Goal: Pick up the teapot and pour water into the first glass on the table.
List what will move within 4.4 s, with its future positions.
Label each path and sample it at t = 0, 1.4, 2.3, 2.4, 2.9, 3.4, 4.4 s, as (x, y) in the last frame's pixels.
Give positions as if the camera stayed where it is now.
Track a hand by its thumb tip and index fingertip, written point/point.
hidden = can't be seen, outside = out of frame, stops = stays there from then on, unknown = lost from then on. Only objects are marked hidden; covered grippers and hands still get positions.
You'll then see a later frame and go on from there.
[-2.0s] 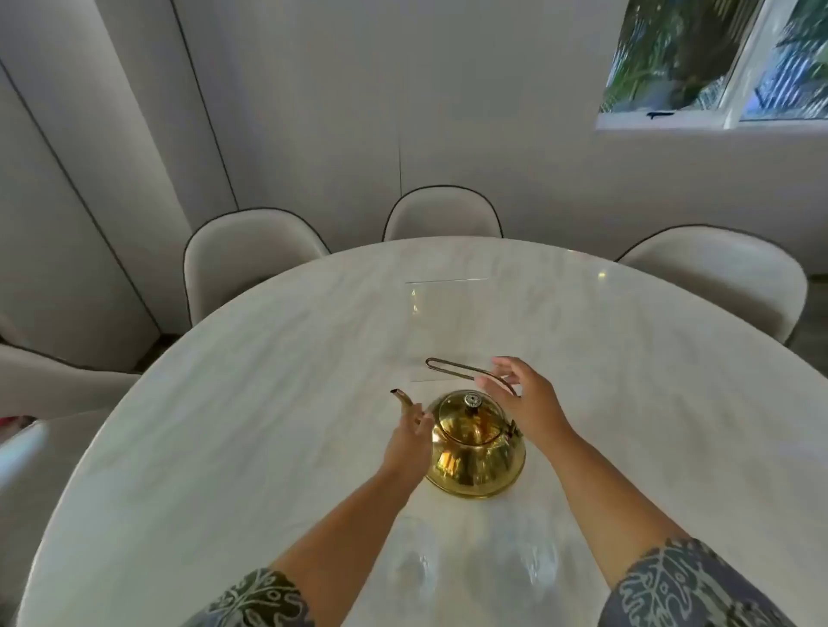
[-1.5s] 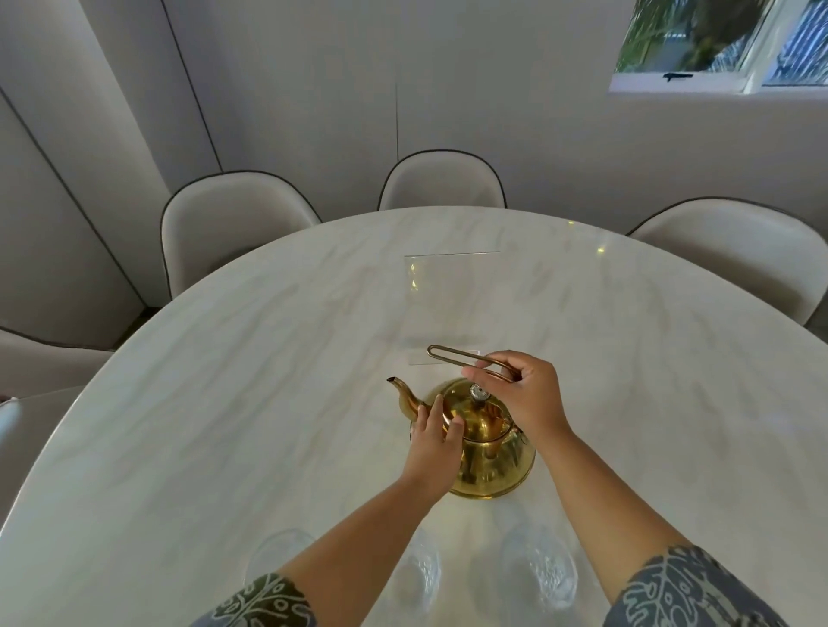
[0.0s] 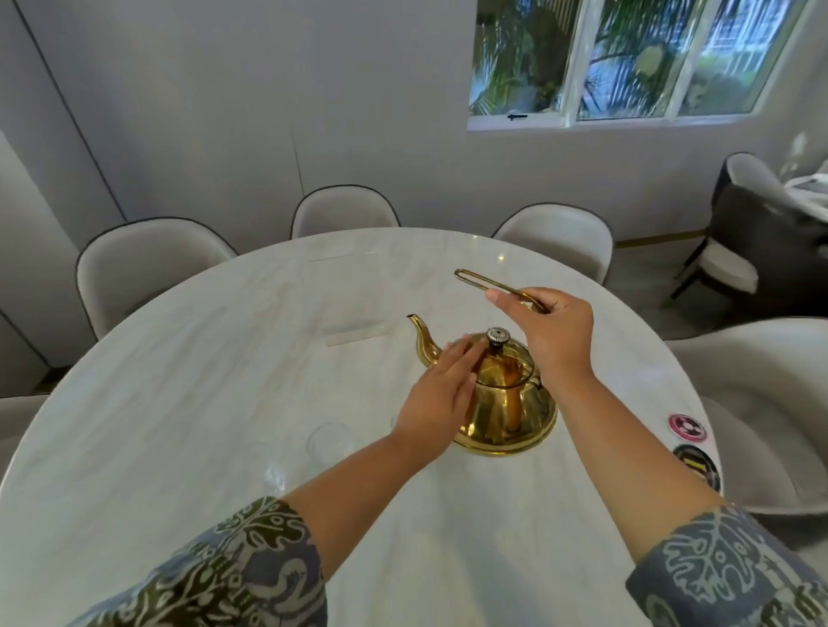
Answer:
gold metal teapot: (499, 398) (583, 467) (583, 454) (583, 453) (582, 445) (582, 443) (586, 427)
left hand: (474, 371)/(484, 335) (568, 464)/(563, 412) (559, 437)/(556, 398) (560, 437)/(555, 396) (556, 429)/(550, 391) (554, 426)/(548, 390) (554, 412)/(549, 379)
right hand: (490, 289)/(499, 297) (531, 360)/(543, 353) (512, 354)/(524, 347) (511, 356)/(524, 347) (504, 356)/(517, 345) (501, 355)/(513, 346) (495, 351)/(508, 342)

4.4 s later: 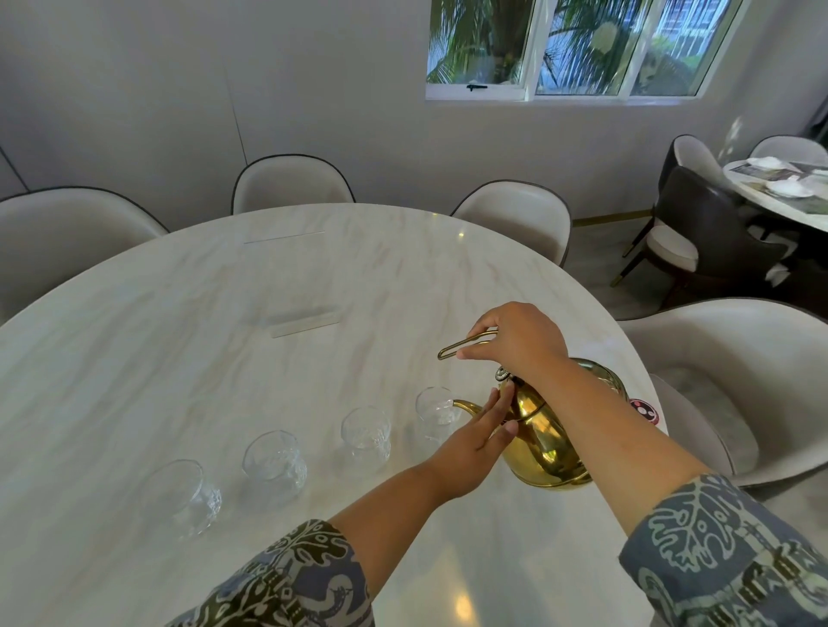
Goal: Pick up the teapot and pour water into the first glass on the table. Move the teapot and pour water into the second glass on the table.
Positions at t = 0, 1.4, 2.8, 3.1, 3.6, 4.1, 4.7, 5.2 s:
gold metal teapot: (549, 430) (550, 462) (470, 533) (459, 522) (454, 505) (452, 492) (454, 483) (454, 476)
left hand: (515, 416)/(510, 378) (535, 446)/(537, 413) (442, 505)/(450, 452) (428, 492)/(438, 446) (416, 473)/(427, 430) (412, 461)/(425, 422) (411, 454)/(421, 415) (411, 448)/(418, 409)
right hand: (453, 349)/(467, 338) (516, 368)/(525, 357) (415, 397)/(430, 374) (394, 387)/(413, 371) (380, 378)/(397, 364) (371, 376)/(388, 364) (365, 374)/(384, 360) (360, 372)/(379, 357)

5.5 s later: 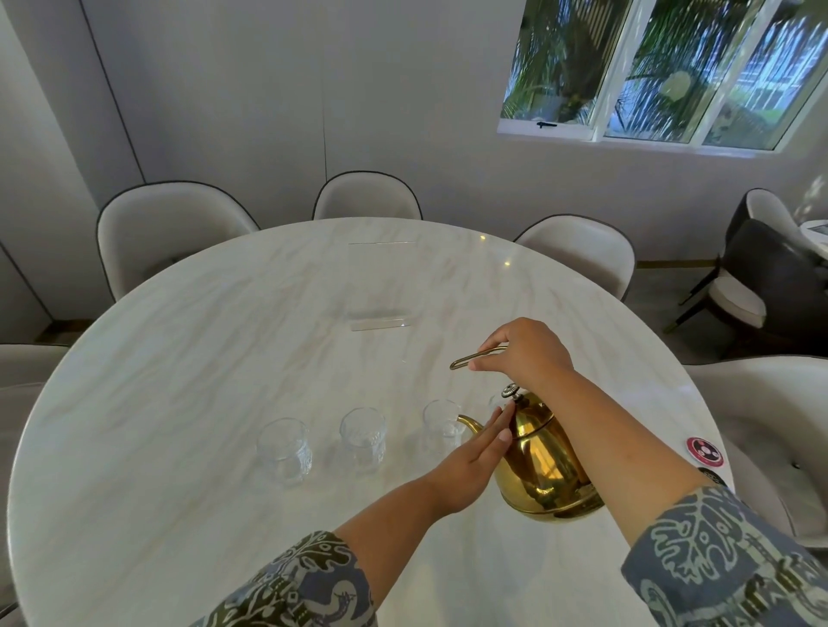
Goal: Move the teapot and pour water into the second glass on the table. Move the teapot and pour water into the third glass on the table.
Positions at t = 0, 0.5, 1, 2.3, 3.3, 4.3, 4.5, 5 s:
gold metal teapot: (547, 459) (553, 459) (555, 455) (550, 485) (480, 487) (452, 472) (454, 466) (457, 454)
left hand: (511, 428)/(513, 399) (514, 428)/(517, 398) (515, 424)/(518, 395) (528, 450)/(532, 421) (452, 465)/(460, 420) (417, 451)/(425, 410) (417, 447)/(422, 407) (420, 437)/(424, 398)
right hand: (465, 359)/(478, 350) (467, 361)/(480, 351) (467, 360)/(480, 351) (501, 377)/(514, 366) (444, 368)/(451, 349) (380, 365)/(390, 354) (375, 366)/(387, 354) (374, 362)/(384, 349)

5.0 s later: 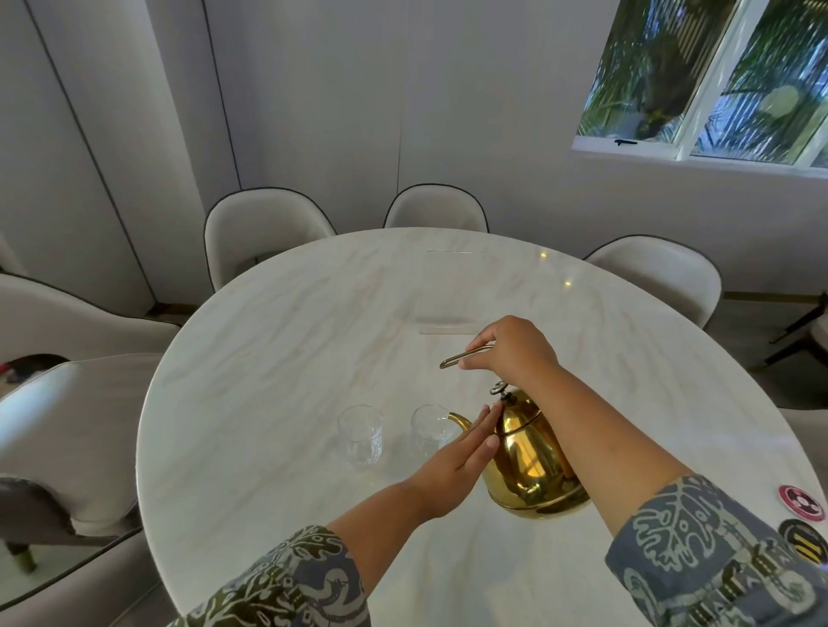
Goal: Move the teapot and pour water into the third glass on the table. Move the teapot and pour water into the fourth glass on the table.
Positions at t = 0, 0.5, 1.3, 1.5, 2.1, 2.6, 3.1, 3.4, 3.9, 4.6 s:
gold metal teapot: (533, 455) (534, 446) (536, 436) (537, 433) (538, 425) (535, 429) (540, 466) (540, 483) (538, 504) (482, 476)
left hand: (499, 433)/(502, 398) (501, 428)/(502, 393) (500, 422)/(503, 389) (500, 421)/(502, 387) (497, 417)/(495, 383) (496, 419)/(496, 385) (512, 439)/(515, 406) (515, 455)/(523, 421) (509, 474)/(520, 438) (452, 468)/(460, 418)
right hand: (457, 359)/(466, 349) (454, 358)/(462, 346) (448, 360)/(455, 347) (446, 361)/(452, 348) (442, 361)/(446, 348) (444, 359)/(449, 345) (475, 365)/(484, 354) (494, 373)/(503, 362) (499, 383)/(508, 372) (423, 356)/(435, 342)

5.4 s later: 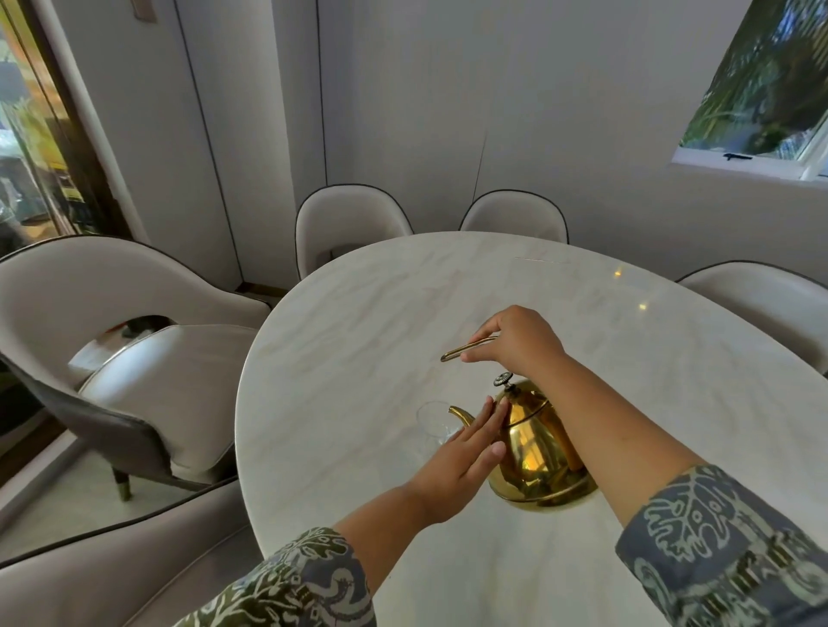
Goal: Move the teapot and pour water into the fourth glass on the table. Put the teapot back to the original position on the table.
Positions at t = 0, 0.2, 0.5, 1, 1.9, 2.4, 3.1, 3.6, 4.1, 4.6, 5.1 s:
gold metal teapot: (536, 447) (534, 442) (537, 438) (543, 435) (548, 428) (549, 419) (548, 408) (548, 408) (545, 436) (548, 464) (591, 478)
left hand: (504, 441)/(509, 399) (502, 435)/(505, 395) (506, 431)/(508, 391) (509, 430)/(511, 391) (508, 427)/(506, 387) (508, 420)/(503, 380) (503, 414)/(497, 373) (506, 414)/(501, 373) (513, 430)/(516, 389) (517, 452)/(529, 411) (561, 462)/(566, 412)
right hand: (458, 351)/(470, 341) (454, 350)/(464, 339) (454, 351)/(465, 341) (453, 355)/(464, 342) (448, 355)/(458, 342) (445, 353)/(453, 342) (439, 353)/(448, 342) (440, 352)/(449, 341) (461, 351)/(470, 337) (491, 355)/(501, 343) (567, 351)/(574, 344)

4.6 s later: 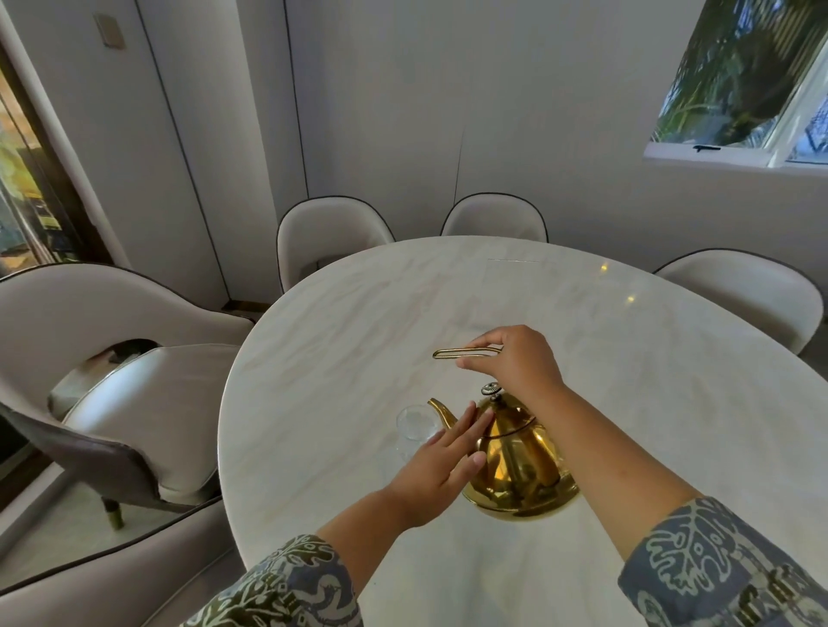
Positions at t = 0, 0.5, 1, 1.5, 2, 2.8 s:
gold metal teapot: (515, 459) (554, 469) (592, 390) (559, 349) (536, 362) (530, 372)
left hand: (485, 449)/(496, 409) (524, 455)/(529, 407) (578, 367)/(570, 335) (554, 331)/(549, 314) (535, 349)/(531, 336) (528, 359)/(524, 348)
right hand: (456, 357)/(467, 344) (524, 347)/(533, 340) (581, 287)/(587, 282) (559, 281)/(563, 278) (536, 310)/(541, 306) (529, 324)/(533, 319)

